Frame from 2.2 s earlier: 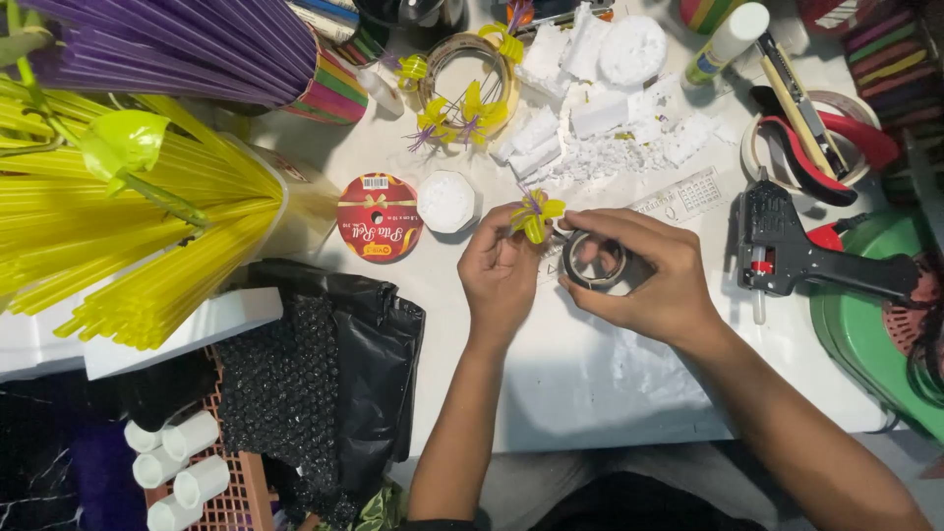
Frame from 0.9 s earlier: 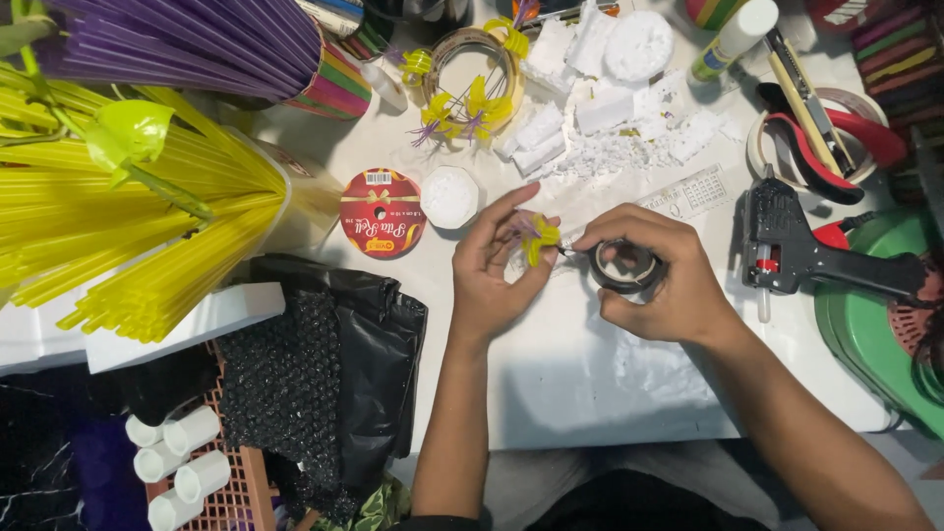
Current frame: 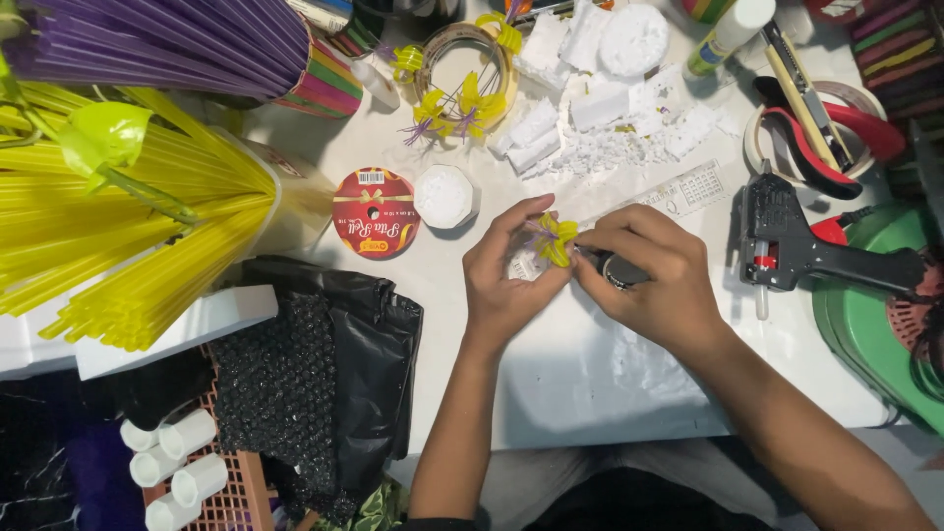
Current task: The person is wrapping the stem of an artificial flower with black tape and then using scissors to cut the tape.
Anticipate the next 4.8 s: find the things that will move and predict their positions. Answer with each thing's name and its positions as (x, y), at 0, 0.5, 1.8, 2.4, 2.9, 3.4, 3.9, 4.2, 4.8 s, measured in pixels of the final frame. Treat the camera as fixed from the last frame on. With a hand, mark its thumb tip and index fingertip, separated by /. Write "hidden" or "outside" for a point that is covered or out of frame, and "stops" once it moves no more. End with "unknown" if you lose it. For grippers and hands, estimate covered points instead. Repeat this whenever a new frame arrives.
yellow artificial flower with purple stamens: (556, 239) (569, 231) (569, 231) (579, 231) stops
roll of black tape: (622, 268) (628, 261) (631, 261) (632, 260) (640, 260) stops
left hand: (571, 251)/(546, 201) (584, 245)/(547, 185) (571, 239)/(537, 194) (579, 242)/(530, 210) (579, 247)/(550, 200) (580, 242)/(522, 218) (583, 243)/(529, 217) (587, 244)/(507, 225) (596, 252)/(511, 207)
right hand: (573, 252)/(575, 240) (585, 238)/(584, 233) (577, 256)/(586, 238) (587, 247)/(598, 244) (596, 249)/(600, 240) (590, 244)/(596, 243) (591, 242)/(601, 241) stops

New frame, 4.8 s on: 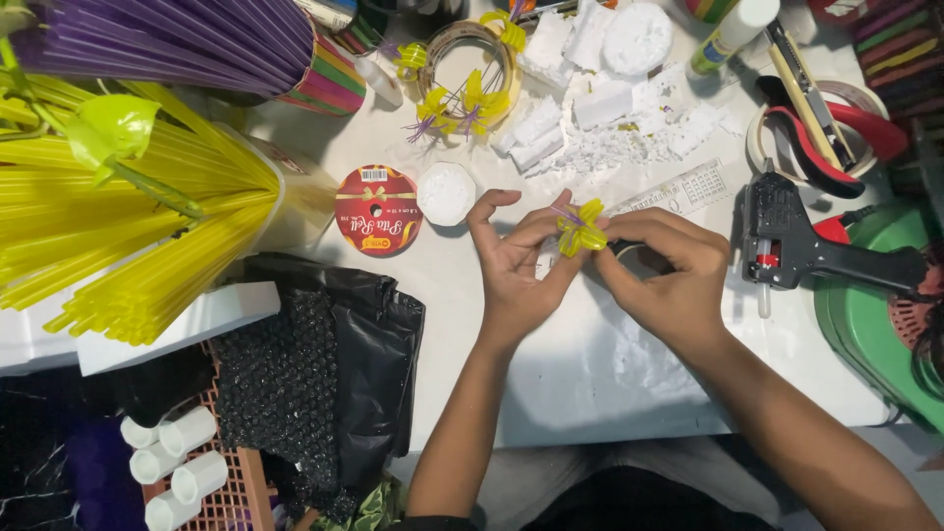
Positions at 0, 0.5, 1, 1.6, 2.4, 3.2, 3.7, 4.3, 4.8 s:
yellow artificial flower with purple stamens: (580, 230) (578, 225) (579, 226) (587, 226) (568, 220) (533, 199) (533, 198) (535, 207) (566, 225)
roll of black tape: (642, 260) (629, 259) (633, 258) (642, 259) (630, 250) (599, 229) (601, 231) (584, 259) (603, 256)
left hand: (596, 251)/(511, 206) (586, 244)/(513, 213) (581, 240)/(513, 229) (591, 240)/(519, 234) (580, 238)/(526, 235) (550, 222)/(495, 213) (554, 221)/(498, 212) (556, 222)/(491, 232) (571, 236)/(520, 246)
right hand: (590, 235)/(596, 239) (587, 252)/(599, 231) (593, 242)/(601, 238) (604, 238)/(609, 243) (594, 258)/(595, 211) (589, 253)/(601, 192) (587, 254)/(598, 196) (565, 289)/(573, 210) (567, 263)/(582, 226)

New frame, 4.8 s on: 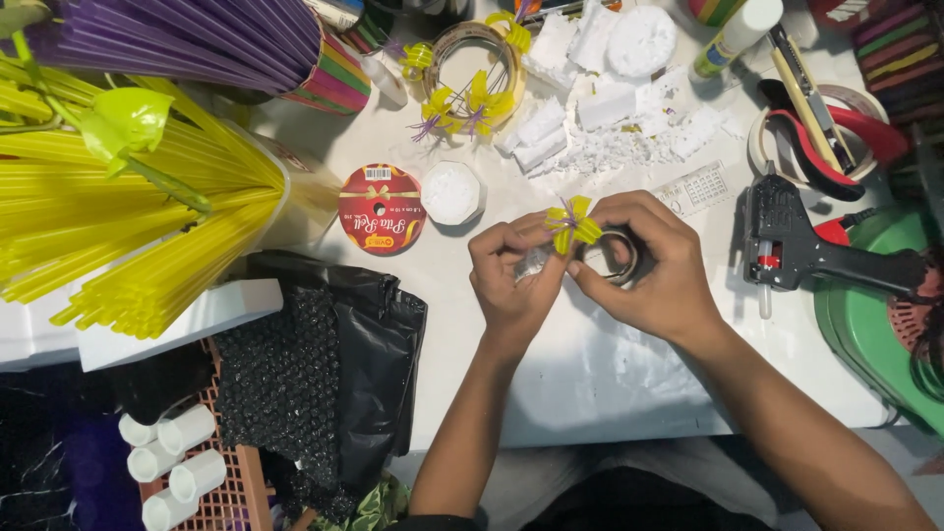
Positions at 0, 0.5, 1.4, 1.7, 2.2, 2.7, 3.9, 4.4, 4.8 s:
yellow artificial flower with purple stamens: (571, 224) (561, 218) (561, 207) (554, 204) (560, 207) (549, 242) (557, 285) stops
roll of black tape: (608, 255) (608, 261) (615, 256) (612, 256) (611, 260) (609, 286) (593, 335) stops
black-handled scissors: hidden hidden hidden hidden hidden (937, 295) outside (878, 324) (799, 373)
left hand: (576, 235)/(526, 244) (571, 237)/(517, 254) (580, 235)/(519, 205) (577, 226)/(525, 206) (570, 231)/(532, 211) (562, 268)/(520, 232) (575, 315)/(531, 279) stops
right hand: (571, 262)/(587, 225) (571, 268)/(588, 233) (596, 269)/(583, 240) (582, 270)/(591, 208) (584, 269)/(594, 212) (594, 300)/(578, 263) outside/(929, 329) unknown

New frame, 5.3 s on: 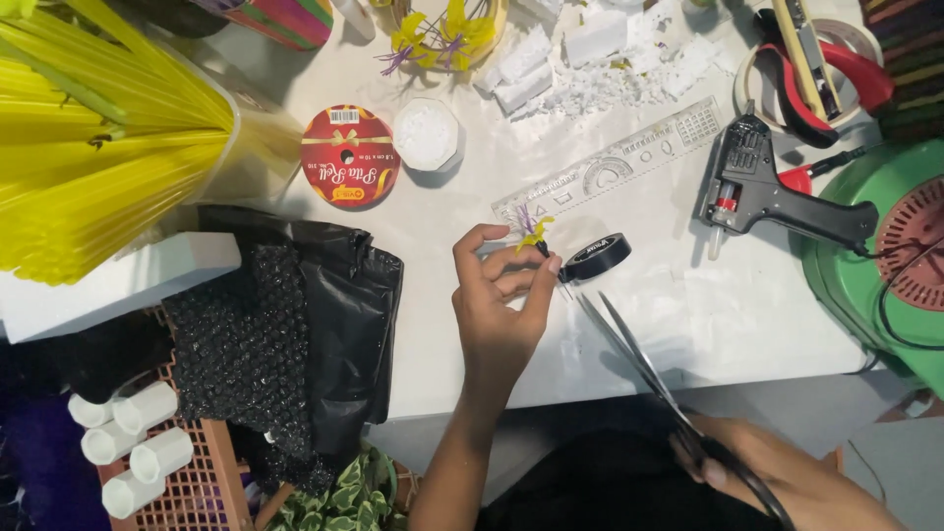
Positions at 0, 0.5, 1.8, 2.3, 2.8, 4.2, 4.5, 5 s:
yellow artificial flower with purple stamens: (534, 236) (523, 242) (519, 242) (500, 264) (562, 193) (575, 132) (573, 136) (593, 134)
black-handled scissors: (664, 398) (613, 364) (594, 354) (618, 375) (636, 303) (625, 303) stops
left hand: (558, 265)/(512, 234) (550, 267)/(501, 243) (542, 270)/(496, 245) (523, 291)/(469, 268) (593, 235)/(516, 189) (593, 159)/(506, 159) (589, 161)/(496, 159) (600, 165)/(511, 169)
right hand: (690, 451)/(691, 480) (640, 411)/(625, 432) (608, 387)/(625, 427) (642, 437)/(656, 444) (677, 344)/(684, 283) (607, 183)/(606, 180) (610, 186)/(604, 178) (609, 182)/(611, 171)

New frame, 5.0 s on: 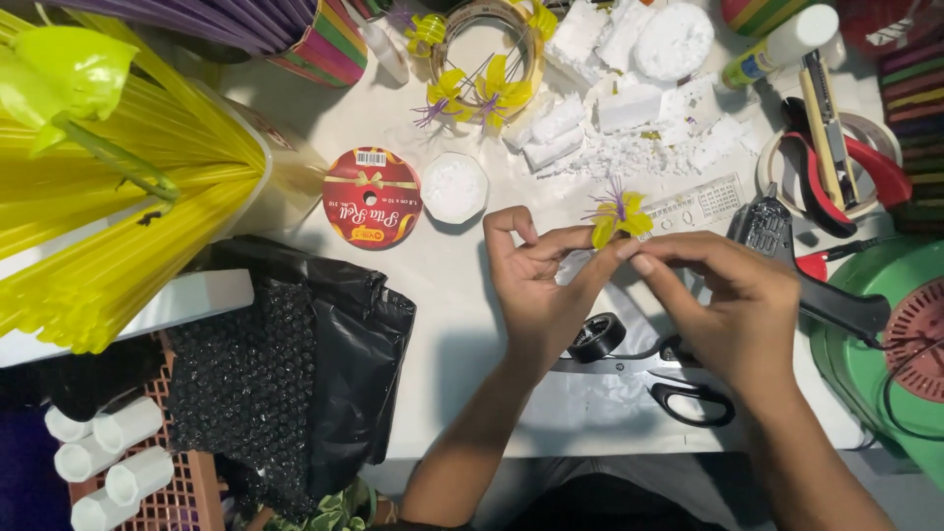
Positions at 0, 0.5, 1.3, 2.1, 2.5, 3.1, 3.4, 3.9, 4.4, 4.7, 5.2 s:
yellow artificial flower with purple stamens: (619, 218) (649, 203) (647, 229) (645, 213) (641, 215) (610, 129) (549, 114) (509, 107) (495, 111) (489, 117) (536, 136)
left hand: (625, 250)/(536, 243) (631, 247)/(540, 235) (634, 258)/(554, 260) (630, 244)/(554, 266) (622, 252)/(569, 301) (498, 214)/(415, 167) (484, 204)/(426, 173) (498, 204)/(426, 165) (444, 197)/(452, 193) (448, 203)/(458, 199) (486, 219)/(508, 224)
right hand: (631, 264)/(635, 256) (636, 251)/(635, 252) (633, 257)/(633, 270) (627, 249)/(624, 249) (618, 247)/(621, 255) (558, 183)/(569, 195) (510, 168)/(517, 167) (482, 156)/(480, 146) (492, 172)/(494, 173) (487, 173)/(503, 181) (532, 193)/(542, 188)

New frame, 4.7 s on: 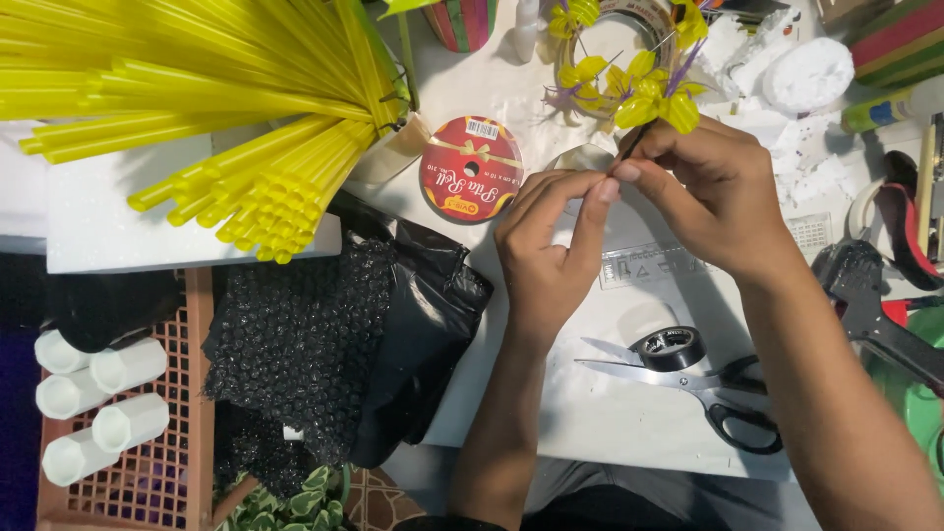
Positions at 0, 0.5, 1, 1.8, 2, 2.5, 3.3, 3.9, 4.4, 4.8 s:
yellow artificial flower with purple stamens: (659, 106) (703, 134) (696, 129) (648, 117) (617, 124) (590, 136) (588, 147) (580, 153) stops
left hand: (605, 183)/(609, 182) (642, 205)/(655, 215) (641, 204)/(645, 197) (594, 207)/(558, 153) (594, 212)/(560, 156) (594, 212)/(556, 155) (592, 210)/(554, 158) (590, 212)/(550, 157) (596, 210)/(552, 154) (609, 191)/(564, 173)
right hand: (624, 163)/(636, 174) (665, 191)/(676, 188) (657, 195)/(664, 178) (625, 154)/(625, 147) (603, 146)/(610, 149) (590, 152)/(595, 150) (595, 157)/(589, 148) (591, 164)/(590, 153) (592, 171)/(589, 141) (660, 166)/(648, 148)

